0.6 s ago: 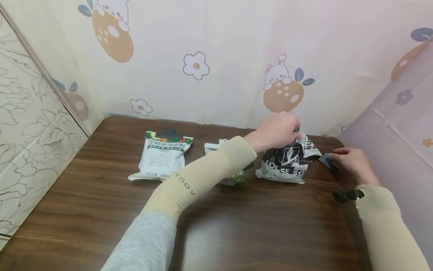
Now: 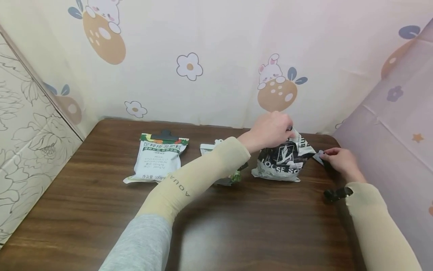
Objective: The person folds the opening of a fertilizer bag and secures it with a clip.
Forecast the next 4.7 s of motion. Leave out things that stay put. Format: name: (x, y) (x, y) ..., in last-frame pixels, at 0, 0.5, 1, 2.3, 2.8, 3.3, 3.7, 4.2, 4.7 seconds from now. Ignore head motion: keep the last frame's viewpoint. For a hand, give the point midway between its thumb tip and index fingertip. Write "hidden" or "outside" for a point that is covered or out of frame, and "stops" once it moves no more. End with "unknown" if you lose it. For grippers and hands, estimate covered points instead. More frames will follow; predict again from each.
black bag clip: (319, 157) (323, 157) (321, 154) (322, 142) (309, 141) (302, 144) stops
right hand: (331, 154) (329, 154) (324, 153) (337, 137) (322, 134) (314, 137) (312, 138) (314, 143) (307, 158)

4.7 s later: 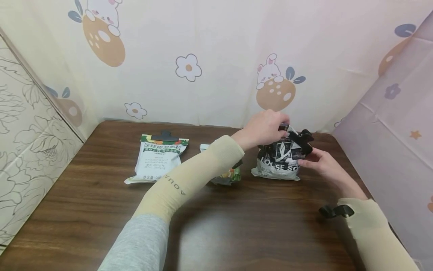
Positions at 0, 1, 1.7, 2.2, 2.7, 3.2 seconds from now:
black and white fertilizer bag: (281, 154) (280, 151) (280, 152) (281, 156) (282, 161) (282, 163)
black bag clip: (301, 141) (299, 138) (296, 137) (294, 137) (289, 143) (286, 145)
left hand: (295, 131) (262, 128) (267, 143) (267, 147) (268, 152) (267, 148)

